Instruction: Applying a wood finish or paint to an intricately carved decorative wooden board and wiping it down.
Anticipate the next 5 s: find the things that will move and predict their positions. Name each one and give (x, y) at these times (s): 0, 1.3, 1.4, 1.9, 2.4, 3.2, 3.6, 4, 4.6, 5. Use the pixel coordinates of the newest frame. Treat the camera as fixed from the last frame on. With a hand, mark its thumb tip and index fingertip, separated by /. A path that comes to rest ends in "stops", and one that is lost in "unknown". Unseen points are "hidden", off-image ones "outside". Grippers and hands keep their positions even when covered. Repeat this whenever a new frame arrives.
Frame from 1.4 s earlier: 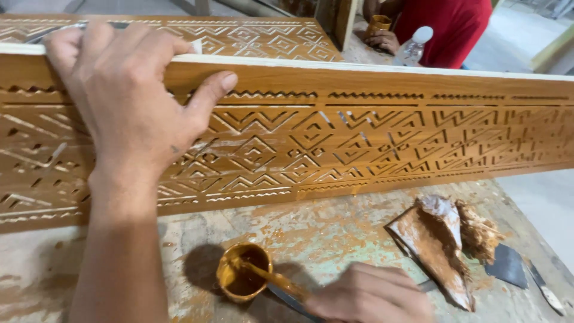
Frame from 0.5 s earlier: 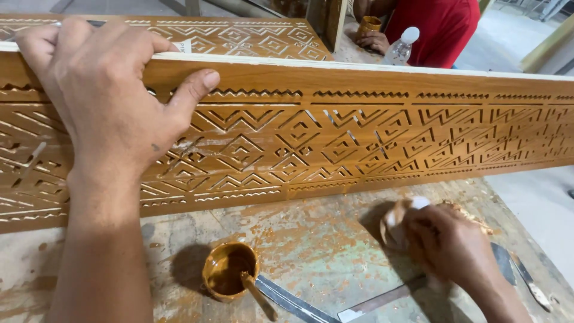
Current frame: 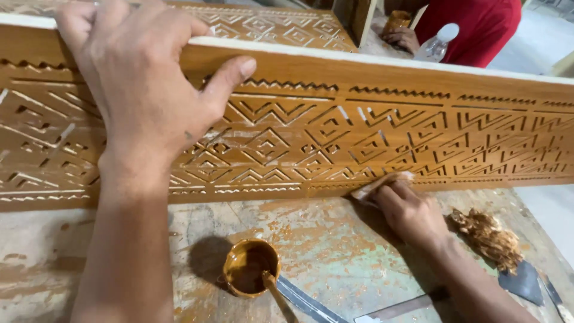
thin stain-coated paintbrush: (279, 298) (279, 298) (279, 298) (279, 298) (279, 298) (279, 298) (279, 298) (279, 298) (336, 284) (352, 273)
stained white cloth rag: (381, 187) (319, 225) (348, 234) (298, 203) (381, 195) (366, 198) (455, 240) (452, 233) stops
left hand: (222, 81)/(197, 58) (215, 84)/(177, 66) (212, 86)/(176, 65) (221, 75)/(186, 56) (216, 74)/(185, 65) (209, 52)/(189, 62) (200, 71)/(168, 48) (234, 68)/(183, 55) (243, 67)/(190, 47) (250, 65)/(189, 44)
right hand: (365, 204)/(374, 203) (325, 213)/(328, 202) (369, 213)/(367, 201) (294, 227)/(290, 196) (365, 196)/(355, 194) (355, 197)/(361, 201) (454, 232)/(453, 217) (387, 264)/(389, 222) (329, 297)/(321, 280) (420, 235)/(408, 229)

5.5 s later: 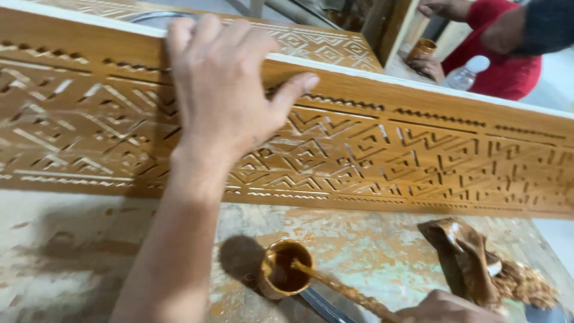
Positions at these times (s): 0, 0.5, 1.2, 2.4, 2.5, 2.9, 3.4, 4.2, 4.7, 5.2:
thin stain-coated paintbrush: (370, 304) (425, 290) (401, 252) (394, 256) (409, 255) (410, 260) (388, 258) (406, 254) (425, 254) (415, 253)
left hand: (314, 82)/(272, 54) (295, 92)/(263, 69) (280, 100)/(251, 76) (271, 102)/(246, 81) (271, 101)/(246, 81) (274, 101)/(246, 81) (273, 99)/(246, 80) (273, 101)/(246, 80) (285, 100)/(258, 75) (292, 99)/(261, 73)
right hand: (449, 309)/(435, 307) (460, 317)/(447, 307) (407, 278)/(404, 256) (409, 285)/(402, 261) (414, 280)/(412, 263) (412, 300)/(414, 263) (396, 295)/(395, 263) (412, 275)/(413, 265) (422, 258)/(434, 257) (415, 264)/(422, 258)

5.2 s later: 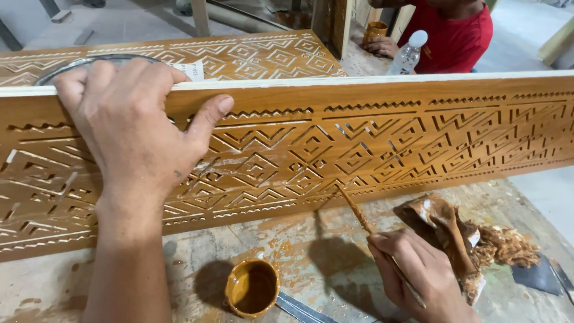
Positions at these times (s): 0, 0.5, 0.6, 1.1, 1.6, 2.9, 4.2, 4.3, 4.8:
thin stain-coated paintbrush: (376, 239) (372, 241) (376, 238) (379, 239) (384, 240) (323, 293) (425, 258) (433, 244) (390, 242)
left hand: (212, 115)/(174, 96) (213, 112)/(176, 92) (211, 112)/(175, 91) (217, 108)/(176, 89) (221, 107)/(179, 89) (222, 101)/(173, 89) (205, 117)/(171, 99) (205, 119)/(168, 102) (196, 122)/(164, 108)
right hand: (377, 249)/(380, 243) (384, 263)/(374, 244) (383, 257)/(374, 243) (379, 254)/(378, 248) (388, 247)/(389, 241) (322, 307)/(319, 310) (433, 288)/(422, 274) (442, 259)/(434, 244) (398, 257)/(387, 245)

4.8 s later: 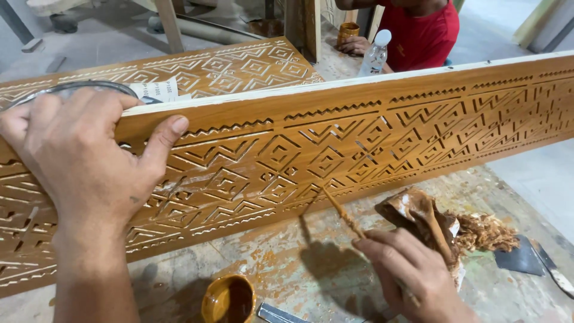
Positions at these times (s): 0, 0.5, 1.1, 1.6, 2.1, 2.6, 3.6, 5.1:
thin stain-coated paintbrush: (365, 240) (371, 241) (383, 235) (388, 225) (388, 230) (387, 239) (361, 238) (371, 239)
left hand: (161, 141)/(128, 130) (162, 143)/(127, 134) (162, 144)/(128, 135) (161, 142)/(126, 132) (165, 141)/(130, 130) (167, 141)/(132, 130) (171, 140)/(131, 130) (157, 134)/(116, 133)
right hand: (374, 254)/(361, 243) (383, 252)/(371, 243) (384, 241)/(383, 235) (390, 230)/(388, 222) (392, 237)/(394, 229) (389, 241)/(391, 233) (361, 235)/(366, 237) (368, 253)/(368, 240)

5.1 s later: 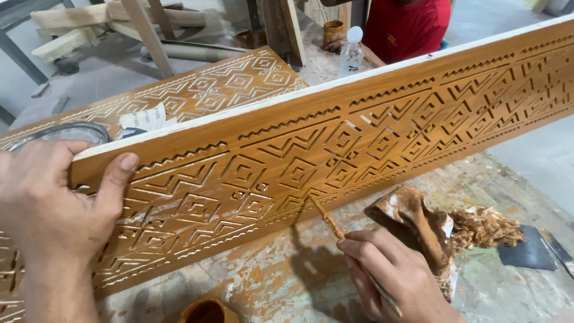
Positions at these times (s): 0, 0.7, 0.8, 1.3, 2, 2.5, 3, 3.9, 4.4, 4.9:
thin stain-coated paintbrush: (347, 246) (313, 264) (315, 264) (351, 250) (372, 240) (381, 225) (369, 230) (369, 231) (376, 226) (353, 236)
left hand: (128, 165)/(89, 169) (132, 164)/(91, 163) (131, 164)/(92, 160) (132, 167)/(91, 162) (139, 164)/(97, 158) (139, 162)/(96, 157) (137, 160)/(98, 159) (138, 160)/(99, 157) (140, 159)/(96, 157) (141, 153)/(97, 158)
right hand: (347, 260)/(343, 248) (322, 283)/(315, 268) (324, 282)/(318, 267) (357, 260)/(351, 251) (375, 238)/(372, 233) (388, 226)/(383, 221) (375, 230)/(370, 224) (374, 233)/(370, 229) (383, 225)/(379, 222) (360, 241)/(361, 241)

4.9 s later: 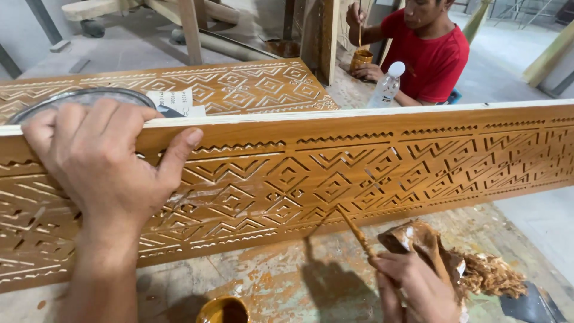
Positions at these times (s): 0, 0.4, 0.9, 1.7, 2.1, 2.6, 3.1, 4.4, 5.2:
thin stain-coated paintbrush: (375, 260) (371, 273) (350, 278) outside outside outside outside hidden (314, 277)
left hand: (193, 138)/(146, 134) (195, 138)/(153, 130) (196, 134)/(149, 129) (200, 135)/(154, 124) (201, 139)/(155, 131) (202, 136)/(152, 126) (202, 141)/(157, 127) (195, 134)/(151, 124) (199, 138)/(155, 129)
right hand: (382, 267)/(383, 267) (367, 280)/(370, 275) (360, 295)/(357, 288) outside (340, 322)/(354, 322) outside outside unknown

